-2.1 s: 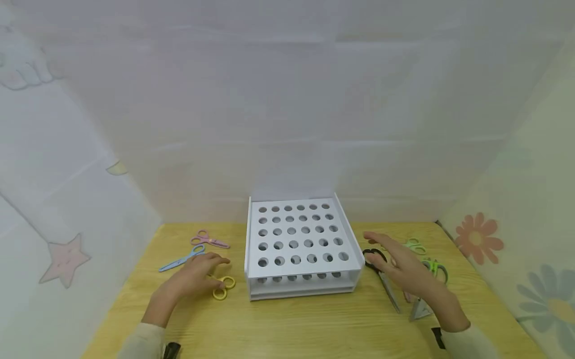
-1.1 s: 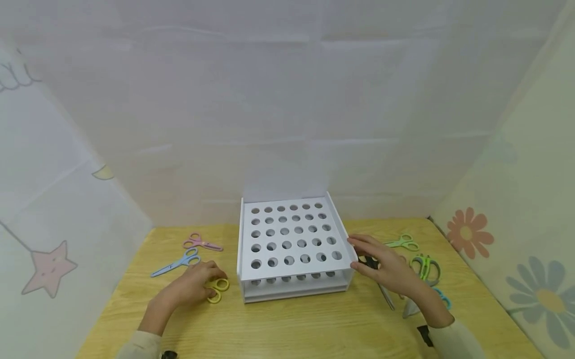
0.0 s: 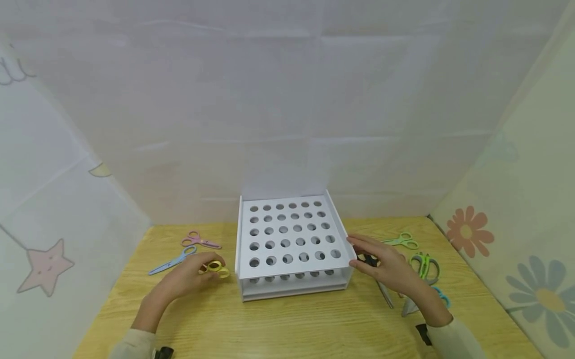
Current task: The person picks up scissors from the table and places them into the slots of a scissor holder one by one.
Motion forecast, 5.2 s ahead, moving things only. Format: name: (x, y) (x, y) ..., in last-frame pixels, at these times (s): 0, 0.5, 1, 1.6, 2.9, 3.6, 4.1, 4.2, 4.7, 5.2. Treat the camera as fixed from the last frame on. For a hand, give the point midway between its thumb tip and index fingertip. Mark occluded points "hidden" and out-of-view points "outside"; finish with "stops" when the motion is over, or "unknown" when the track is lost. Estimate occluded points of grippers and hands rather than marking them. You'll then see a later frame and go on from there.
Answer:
yellow scissors: (212, 268) (207, 245) (224, 228) (247, 243) (253, 259) stops
light blue scissors: (174, 262) (174, 262) (174, 262) (174, 262) (174, 262) (174, 262) (174, 262) (174, 262) (174, 262) (190, 258)
left hand: (226, 273) (218, 237) (230, 212) (257, 236) (267, 256) (258, 232) (229, 231) (226, 231) (213, 244) (200, 253)

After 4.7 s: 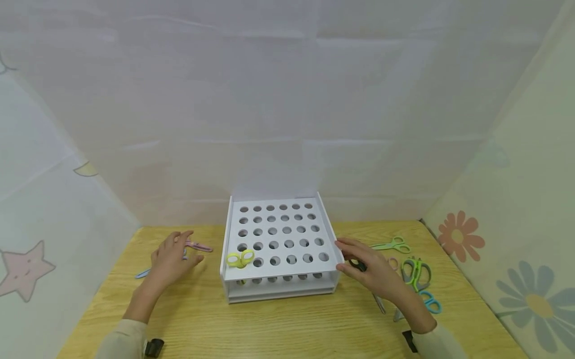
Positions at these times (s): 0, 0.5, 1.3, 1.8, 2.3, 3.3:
light blue scissors: (144, 273) (170, 261) (172, 263) (176, 263) (185, 268) (185, 269)
left hand: (201, 244) (188, 253) (189, 261) (192, 266) (200, 268) (210, 249)

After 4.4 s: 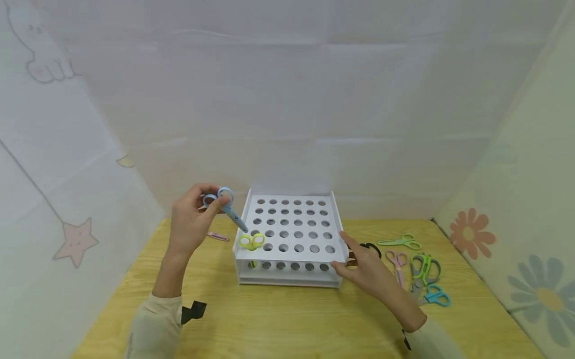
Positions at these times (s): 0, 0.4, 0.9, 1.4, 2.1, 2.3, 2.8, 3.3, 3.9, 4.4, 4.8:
light blue scissors: (226, 207) (238, 210) (244, 214) (246, 215) (248, 221) (248, 223) (251, 226) stops
left hand: (229, 199) (242, 199) (250, 205) (251, 207) (252, 213) (253, 217) (257, 224) (258, 225) (255, 215) (226, 203) (205, 214)

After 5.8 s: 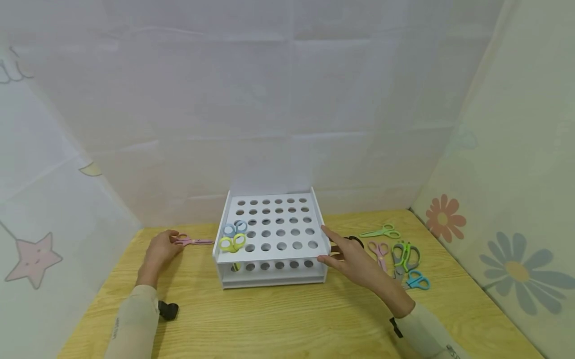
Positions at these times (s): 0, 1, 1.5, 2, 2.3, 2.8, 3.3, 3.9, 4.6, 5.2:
pink scissors with purple blades: (191, 241) (183, 242) (181, 240) (178, 234) (175, 229) (184, 225) (197, 222) (208, 229) (240, 230) (243, 229)
left hand: (183, 240) (173, 241) (170, 232) (174, 220) (177, 212) (185, 205) (201, 201) (217, 204) (244, 210) (249, 212)

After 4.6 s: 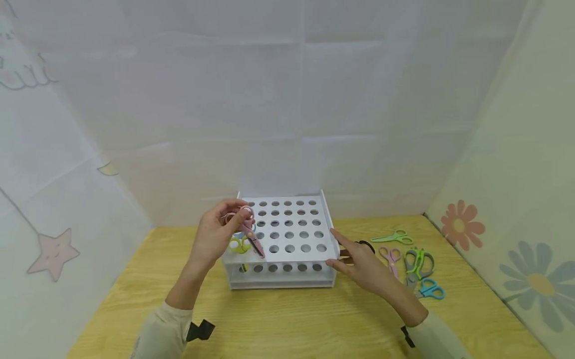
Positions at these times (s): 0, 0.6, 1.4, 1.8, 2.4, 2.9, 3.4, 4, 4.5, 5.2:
pink scissors with purple blades: (248, 230) (251, 230) (255, 236) (258, 239) (259, 241) (259, 241) (254, 245) stops
left hand: (253, 211) (258, 213) (267, 222) (273, 230) (274, 237) (273, 238) (249, 209) (238, 214) (239, 215) (216, 216)

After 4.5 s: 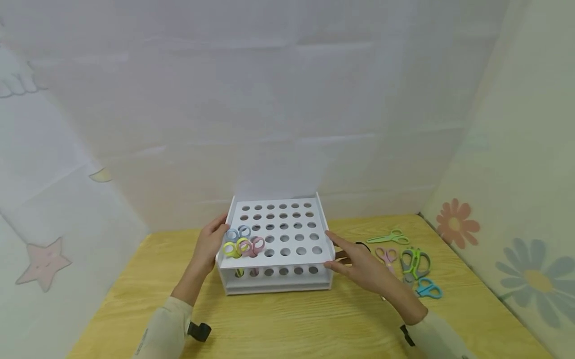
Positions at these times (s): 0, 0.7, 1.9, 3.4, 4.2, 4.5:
large black-handled scissors: (363, 249) (363, 249) (338, 269) (338, 247) (314, 217) (299, 215)
left hand: (233, 219) (211, 220) stops
right hand: (332, 249) (335, 241) (341, 256) (342, 223) (330, 192) (320, 188)

